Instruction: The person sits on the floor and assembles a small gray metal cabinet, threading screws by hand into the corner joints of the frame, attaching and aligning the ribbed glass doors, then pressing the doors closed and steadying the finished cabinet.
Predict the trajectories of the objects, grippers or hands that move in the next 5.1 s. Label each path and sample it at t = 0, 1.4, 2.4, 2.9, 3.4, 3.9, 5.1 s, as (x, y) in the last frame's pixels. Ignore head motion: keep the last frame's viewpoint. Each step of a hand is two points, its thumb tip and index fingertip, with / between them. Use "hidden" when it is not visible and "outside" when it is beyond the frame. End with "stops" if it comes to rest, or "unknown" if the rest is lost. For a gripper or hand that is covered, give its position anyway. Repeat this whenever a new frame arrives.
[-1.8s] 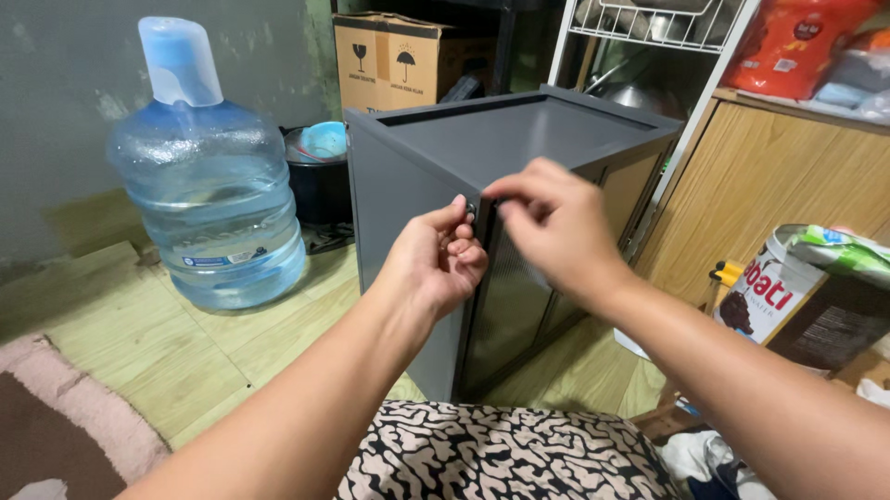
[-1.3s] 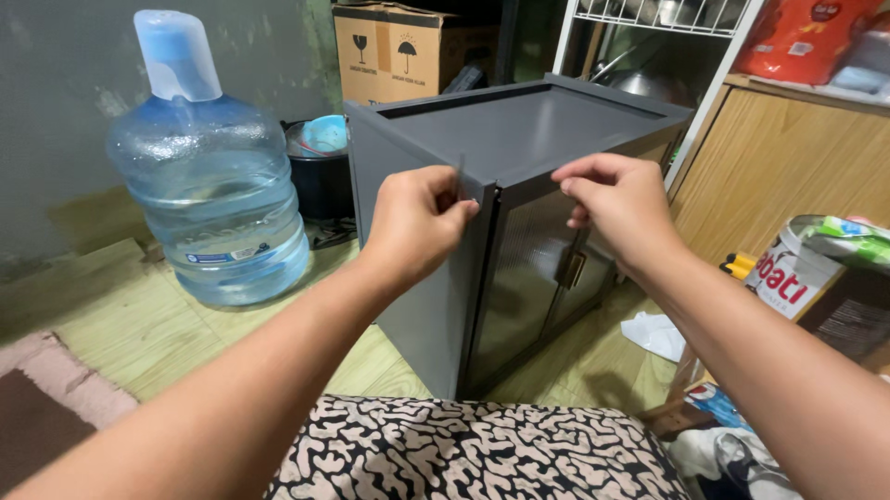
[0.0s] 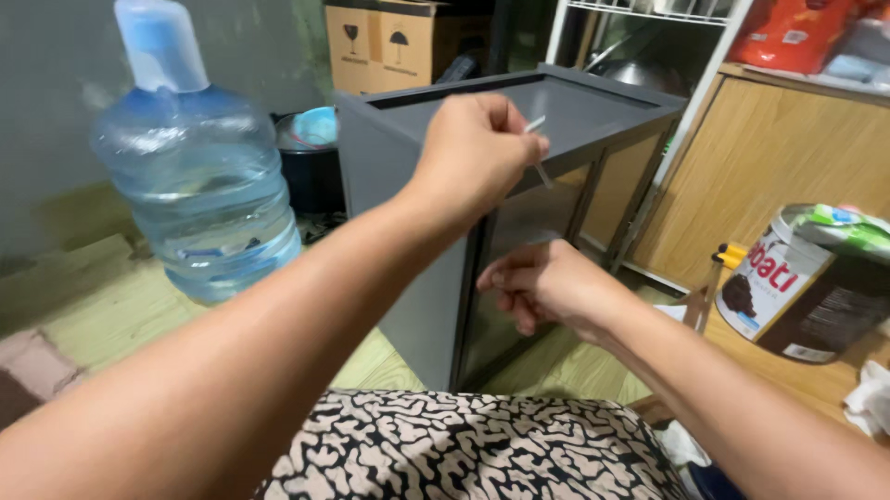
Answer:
silver hex key: (537, 147) (464, 162) (441, 190) (427, 207) (429, 203) hidden hidden
ribbed glass cabinet door: (517, 264) (517, 264) (517, 264) (522, 262) (538, 264) (549, 274) (477, 295)
left hand: (537, 143)/(517, 152) (471, 210)/(474, 168) (477, 228)/(471, 163) (482, 225)/(463, 161) (476, 214)/(460, 160) (474, 216)/(458, 161) (484, 194)/(460, 177)
right hand: (495, 278)/(486, 288) (509, 198)/(515, 167) (594, 246)/(594, 241) (580, 256)/(583, 252) (598, 273)/(601, 276) (613, 294)/(631, 306) (535, 159)/(542, 147)

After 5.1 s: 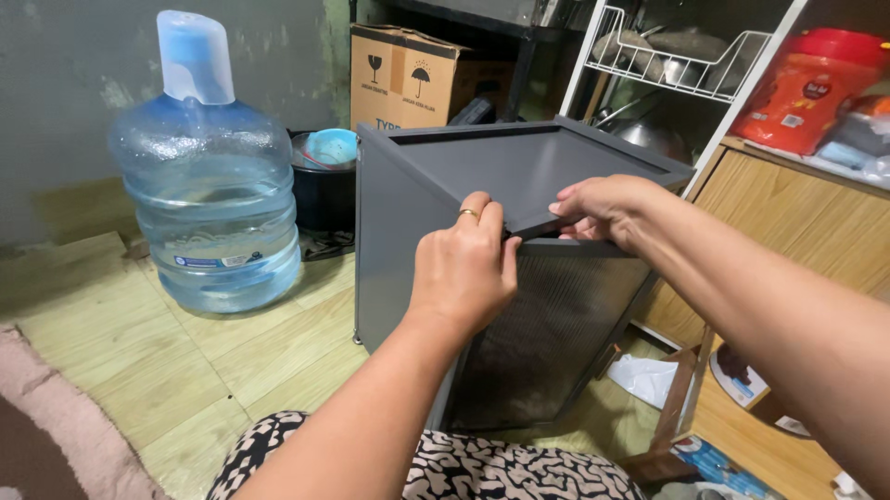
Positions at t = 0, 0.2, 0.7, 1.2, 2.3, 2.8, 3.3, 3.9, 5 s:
silver hex key: hidden hidden hidden hidden hidden (379, 233) (393, 224) hidden (399, 256)
small silver screw: (502, 245) (502, 245) (502, 245) (502, 245) (502, 245) (502, 245) (401, 223) stops
left hand: (516, 242)/(495, 223) (507, 243)/(487, 221) (436, 242)/(391, 184) (432, 242)/(404, 256) (443, 222)/(398, 169) (369, 231)/(381, 249) (387, 214)/(399, 229) (387, 208)/(399, 228) (402, 211)/(406, 236)
right hand: (554, 208)/(561, 197) (549, 208)/(551, 199) (466, 242)/(474, 208) (447, 234)/(465, 208) (459, 221)/(461, 202) stops

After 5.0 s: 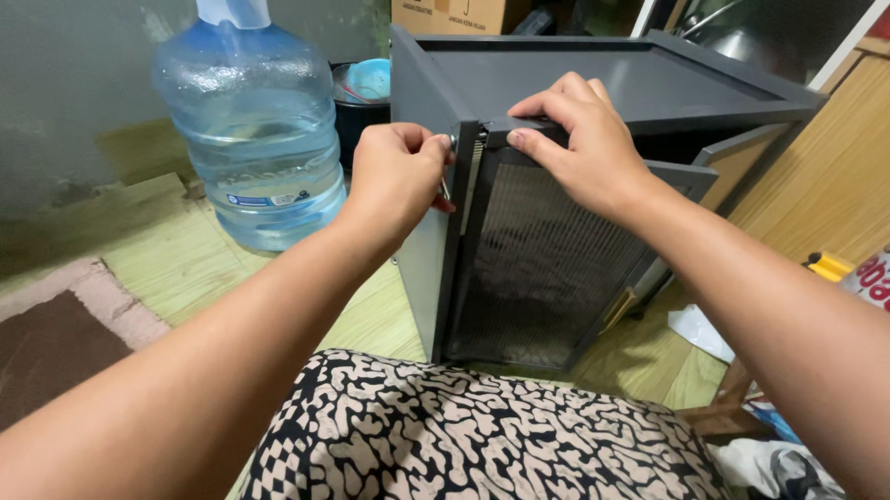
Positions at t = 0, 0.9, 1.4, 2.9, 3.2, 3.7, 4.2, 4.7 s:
silver hex key: (445, 186) hidden hidden (435, 175) (445, 146) (448, 146) (446, 154) (445, 162)
left hand: (448, 133)/(452, 163) (439, 122)/(443, 160) (438, 106)/(449, 155) (436, 144)/(444, 165) (441, 145)/(442, 165) (451, 157)/(444, 154) (448, 141)/(447, 161) (447, 150)/(457, 143)

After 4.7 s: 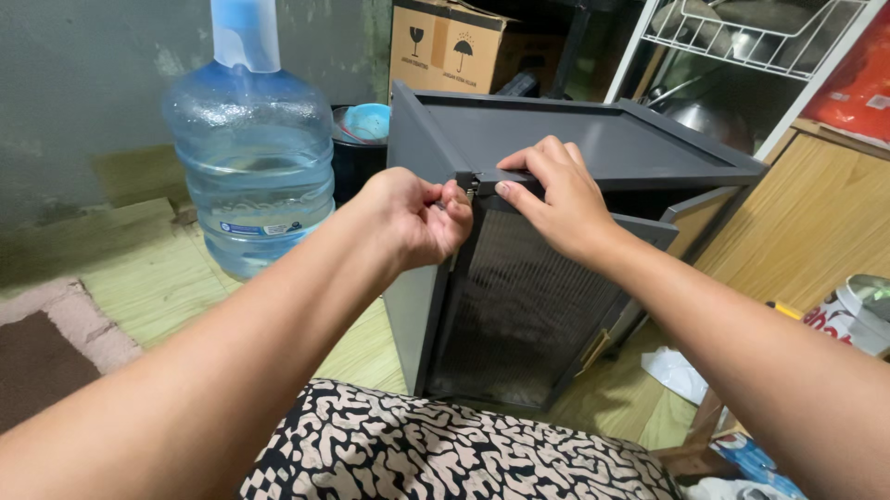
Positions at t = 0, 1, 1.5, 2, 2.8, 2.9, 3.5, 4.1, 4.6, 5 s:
silver hex key: (437, 204) hidden hidden (438, 186) (434, 191) (434, 194) (431, 189) (435, 151) (434, 162) (435, 149)
left hand: (440, 193)/(448, 189) (444, 197)/(441, 195) (441, 186)/(439, 212) (438, 198)/(421, 196) (426, 179)/(411, 168) (432, 183)/(424, 193) (431, 170)/(422, 186) (438, 173)/(434, 189) (435, 128)/(419, 186) (438, 140)/(426, 164)

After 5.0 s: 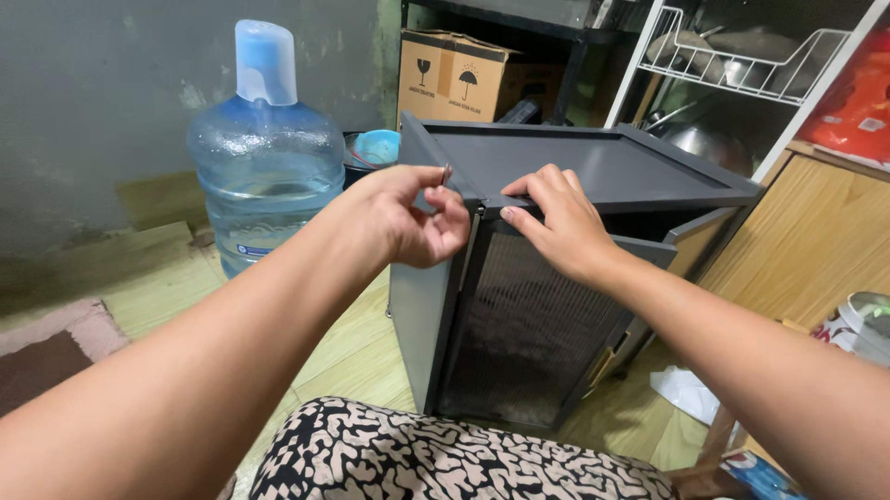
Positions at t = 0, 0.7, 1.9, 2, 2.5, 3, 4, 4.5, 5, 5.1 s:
silver hex key: (445, 176) (439, 223) (444, 211) (449, 210) (449, 182) (443, 191) (448, 212) (467, 301) hidden hidden
left hand: (447, 168)/(436, 190) (455, 243)/(447, 244) (447, 197)/(434, 208) (444, 200)/(437, 204) (449, 210)/(438, 201) (445, 182)/(447, 210) (444, 228)/(438, 218) (448, 211)/(456, 255) (448, 243)/(442, 244) (452, 244)/(441, 235)

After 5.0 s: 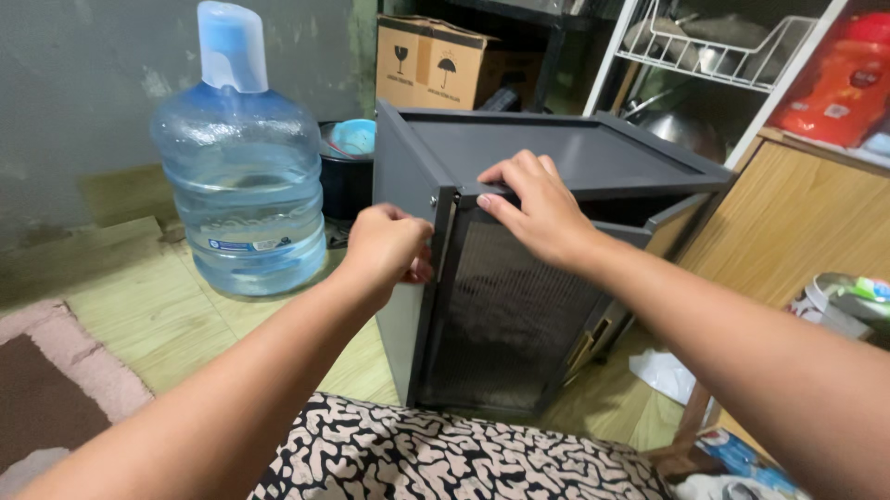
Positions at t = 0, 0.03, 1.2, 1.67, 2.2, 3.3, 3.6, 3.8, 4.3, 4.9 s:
silver hex key: hidden hidden hidden (454, 410) (467, 427) (415, 178) (413, 183) (414, 183) (413, 173) (416, 173)
small silver screw: (432, 200) (432, 200) (432, 200) (432, 200) (432, 200) (432, 200) (432, 200) (427, 164) (427, 169) (426, 171)
left hand: (425, 230)/(419, 232) (430, 231)/(418, 222) (420, 295)/(388, 250) (428, 290)/(398, 242) (425, 293)/(398, 245) (421, 172)/(423, 189) (411, 187)/(420, 194) (411, 187)/(420, 192) (405, 178)/(413, 181) (414, 174)/(417, 176)
right hand: (481, 202)/(487, 181) (483, 204)/(487, 180) (489, 416)/(484, 418) (465, 416)/(470, 408) (485, 415)/(479, 418) (518, 158)/(519, 159) (498, 171)/(500, 169) (492, 176)/(496, 174) stops

